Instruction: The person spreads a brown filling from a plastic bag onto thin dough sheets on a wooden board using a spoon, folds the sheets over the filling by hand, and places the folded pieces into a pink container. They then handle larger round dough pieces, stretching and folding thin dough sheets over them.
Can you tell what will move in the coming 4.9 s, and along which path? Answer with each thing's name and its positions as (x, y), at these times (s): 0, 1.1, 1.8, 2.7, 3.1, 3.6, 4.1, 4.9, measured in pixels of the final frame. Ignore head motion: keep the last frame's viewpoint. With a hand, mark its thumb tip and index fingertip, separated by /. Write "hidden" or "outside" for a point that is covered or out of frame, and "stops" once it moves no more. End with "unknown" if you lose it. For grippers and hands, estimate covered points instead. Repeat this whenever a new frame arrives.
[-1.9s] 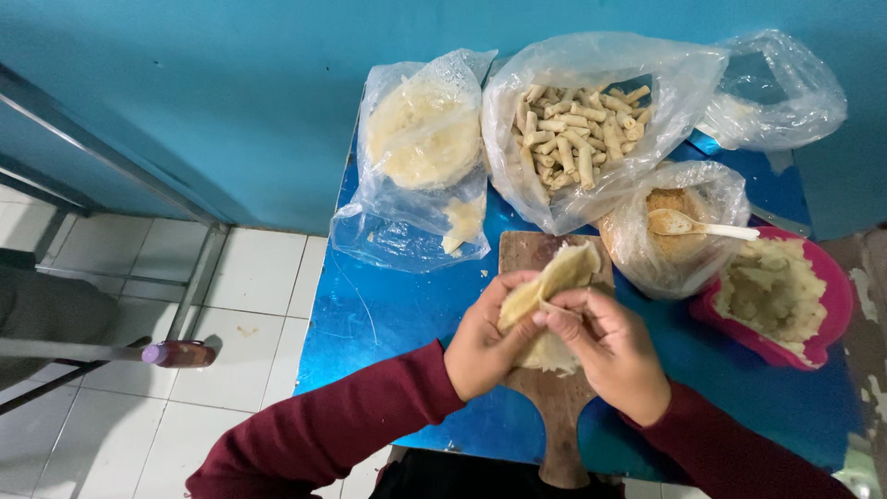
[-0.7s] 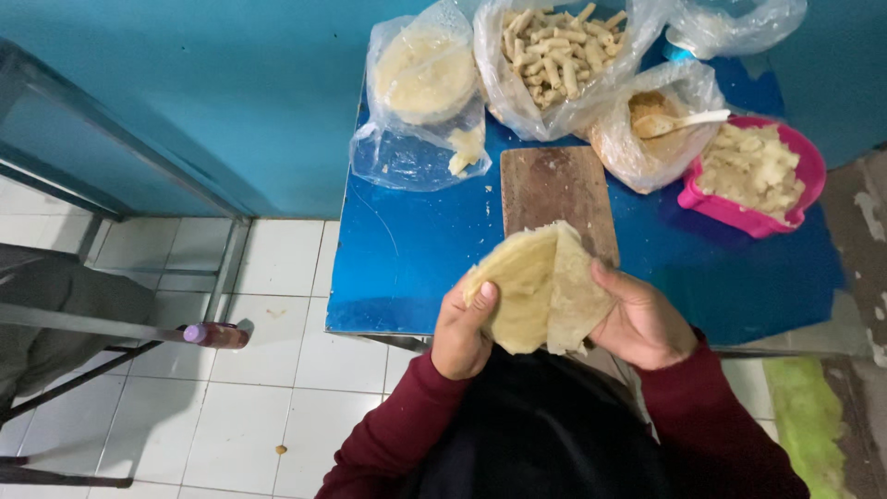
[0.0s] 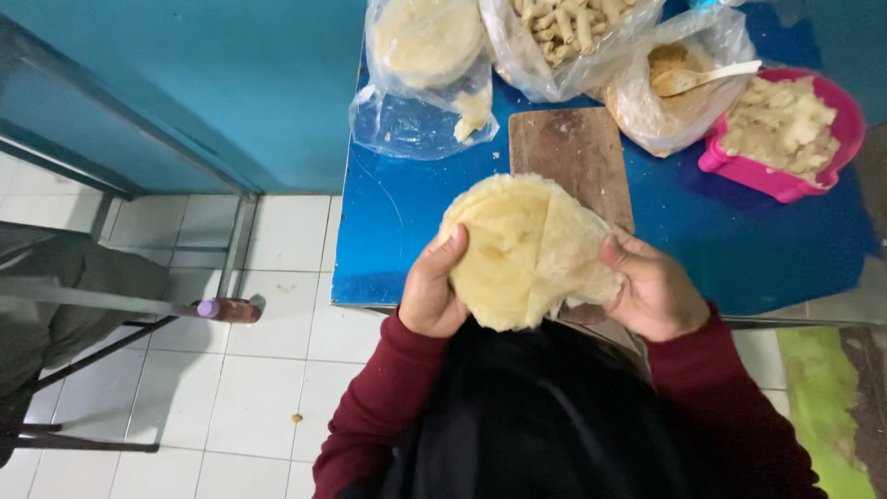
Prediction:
stack of round dough sheets: (499, 252) (430, 213) (462, 209) (521, 224) (531, 230) (536, 237) (539, 238) (543, 242)
thin round dough sheet: (575, 258) (573, 179) (574, 182) (582, 188) stops
left hand: (458, 227)/(488, 199) (378, 224)/(408, 183) (410, 218)/(444, 178) (525, 284)/(509, 212) (524, 288)/(518, 216) (531, 298)/(523, 218) (538, 309)/(517, 216) (534, 304)/(508, 214)
right hand: (610, 239)/(569, 216) (578, 221)/(558, 194) (551, 243)/(550, 202) (546, 277)/(541, 267) (552, 293)/(547, 283) (554, 294)/(554, 288) (555, 310)/(555, 295) (561, 314)/(563, 306)

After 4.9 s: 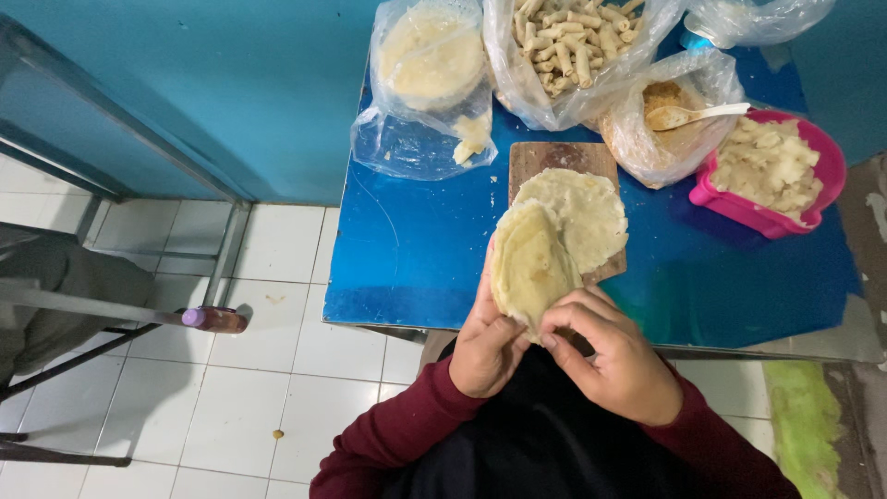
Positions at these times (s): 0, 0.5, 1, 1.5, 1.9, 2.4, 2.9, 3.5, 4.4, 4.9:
stack of round dough sheets: (532, 266) (538, 273) (528, 276) (527, 273) (513, 308) (452, 298) (412, 285) (424, 285) (438, 285) (442, 284)
thin round dough sheet: hidden hidden hidden (550, 309) (576, 308) (652, 283) (567, 204) (562, 206) (562, 218) (567, 217)
left hand: (522, 326)/(500, 238) (529, 334)/(513, 248) (527, 322)/(500, 239) (525, 305)/(500, 251) (496, 295)/(519, 269) (399, 276)/(440, 254) (366, 274)/(402, 249) (382, 272)/(415, 250) (397, 269)/(429, 251) (401, 268)/(434, 249)
right hand: (546, 336)/(549, 328) (540, 335)/(547, 314) (556, 307)/(559, 282) (541, 322)/(553, 294) (602, 289)/(587, 268) (709, 248)/(661, 254) (571, 238)/(554, 216) (554, 255)/(540, 227) (589, 197)/(594, 195) (601, 179)/(608, 176)

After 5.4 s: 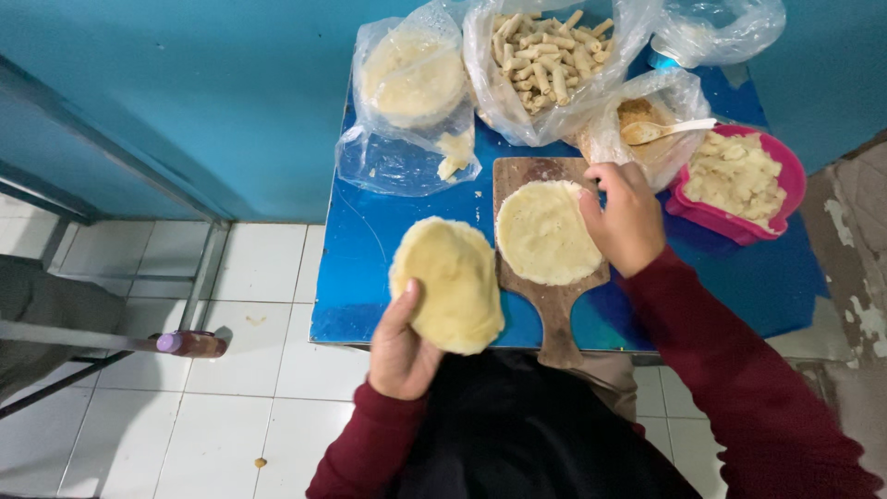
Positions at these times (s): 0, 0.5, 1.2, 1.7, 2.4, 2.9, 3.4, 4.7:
stack of round dough sheets: (448, 284) (495, 261) (508, 294) (480, 311) (421, 305) (427, 308) (433, 305) (519, 275)
thin round dough sheet: hidden hidden (538, 277) (552, 274) (616, 161) (552, 222) stops
left hand: (411, 282)/(440, 255) (461, 280)/(493, 246) (508, 318)/(494, 250) (458, 304)/(467, 262) (392, 308)/(406, 273) (398, 310)/(410, 272) (405, 309)/(416, 270) (503, 331)/(505, 258)
right hand: (581, 190)/(589, 178) (508, 327)/(512, 314) (555, 253)/(549, 257) (585, 250)/(559, 237) (609, 191)/(585, 170) (559, 266)/(533, 246) (555, 279)/(528, 253) (522, 336)/(528, 317)

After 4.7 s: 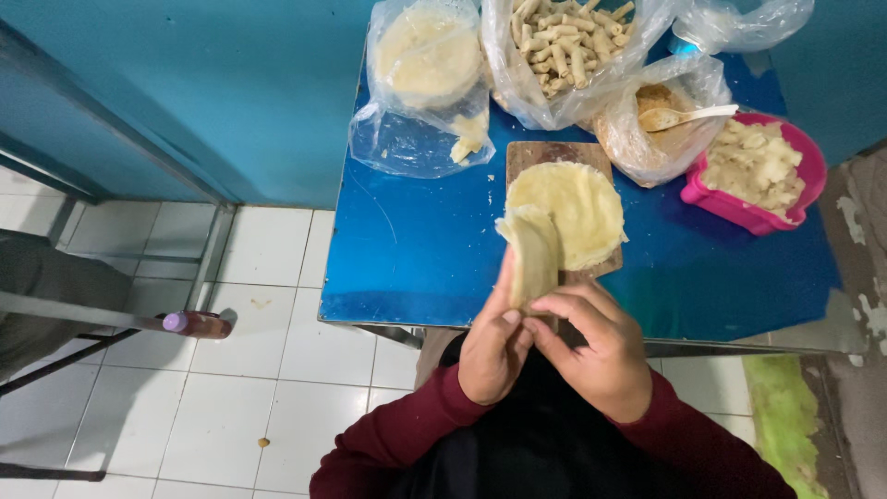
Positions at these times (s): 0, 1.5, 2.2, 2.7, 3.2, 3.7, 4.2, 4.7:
stack of round dough sheets: (531, 259) (546, 266) (547, 267) (549, 270) (543, 279) (542, 282) (534, 286) (540, 291)
left hand: (513, 315)/(516, 243) (516, 299)/(538, 269) (528, 314)/(540, 270) (523, 312)/(540, 274) (514, 302)/(528, 275) (517, 307)/(532, 283) (517, 298)/(512, 295) (522, 315)/(515, 308)
right hand: (532, 320)/(539, 301) (540, 311)/(538, 302) (547, 308)/(550, 301) (541, 312)/(545, 303) (546, 315)/(549, 311) (545, 302)/(557, 297) (545, 304)/(553, 300) (538, 309)/(549, 288)

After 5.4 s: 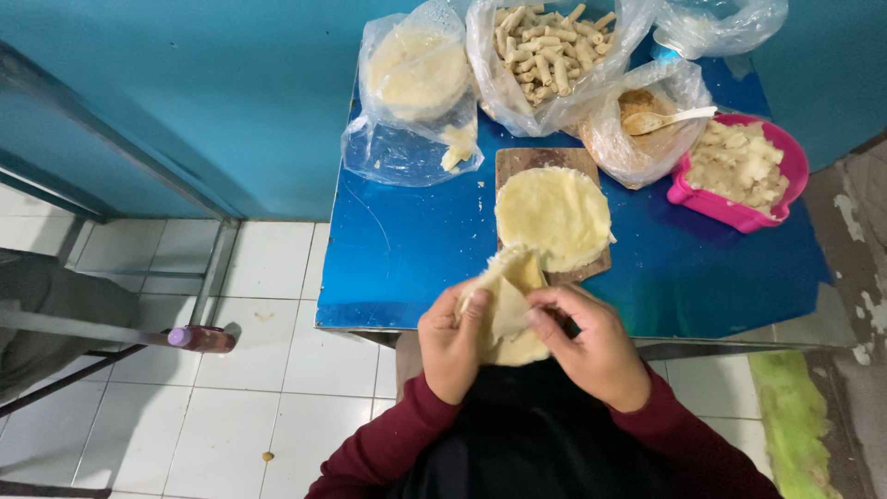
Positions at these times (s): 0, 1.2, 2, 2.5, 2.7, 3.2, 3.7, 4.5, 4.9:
stack of round dough sheets: (509, 305) (508, 305) (487, 311) (492, 312) (490, 309) (475, 300) (423, 260) (411, 256) (411, 256)
thin round dough sheet: hidden hidden hidden hidden hidden (522, 317) (492, 323) (489, 329) (512, 295)
left hand: (485, 294)/(494, 280) (496, 310)/(496, 301) (478, 295)/(479, 271) (477, 301)/(480, 286) (466, 294)/(467, 279) (451, 289)/(483, 251) (408, 238)/(389, 209) (493, 339)/(466, 297) (529, 272)/(504, 259)
right hand: (527, 318)/(532, 300) (539, 314)/(539, 294) (524, 294)/(525, 290) (522, 299)/(521, 287) (530, 289)/(518, 289) (533, 291)/(537, 287) (514, 296)/(509, 298) (518, 320)/(512, 302) (540, 268)/(539, 250)

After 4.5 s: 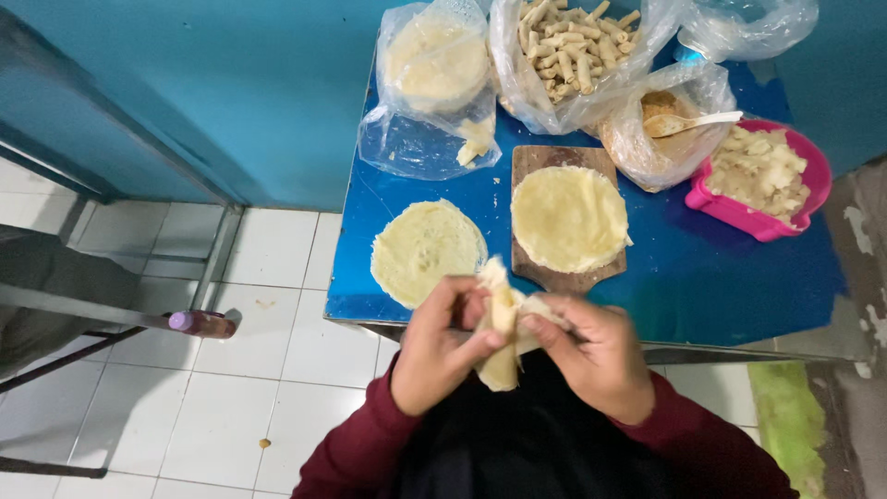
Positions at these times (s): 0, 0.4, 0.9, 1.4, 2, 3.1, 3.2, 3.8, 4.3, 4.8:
thin round dough sheet: (500, 327) (525, 294) (533, 290) (531, 296) (532, 303) (511, 293) (510, 302) (499, 302) (442, 300) (406, 313)
thin torn dough sheet: hidden hidden hidden hidden hidden (561, 291) (549, 300) (556, 294) (535, 297) (535, 312)
left hand: (505, 338)/(478, 294) (542, 272)/(518, 258) (522, 262)/(511, 264) (530, 280)/(520, 279) (533, 284)/(519, 267) (499, 270)/(499, 268) (503, 272)/(507, 272) (466, 266)/(482, 265) (386, 255)/(428, 227) (354, 262)/(407, 245)
right hand: (531, 320)/(525, 301) (554, 269)/(555, 251) (559, 269)/(549, 260) (536, 290)/(548, 269) (548, 294)/(545, 275) (564, 279)/(554, 268) (554, 297)/(536, 268) (574, 289)/(547, 263) (579, 286)/(555, 263) (578, 291)/(555, 275)

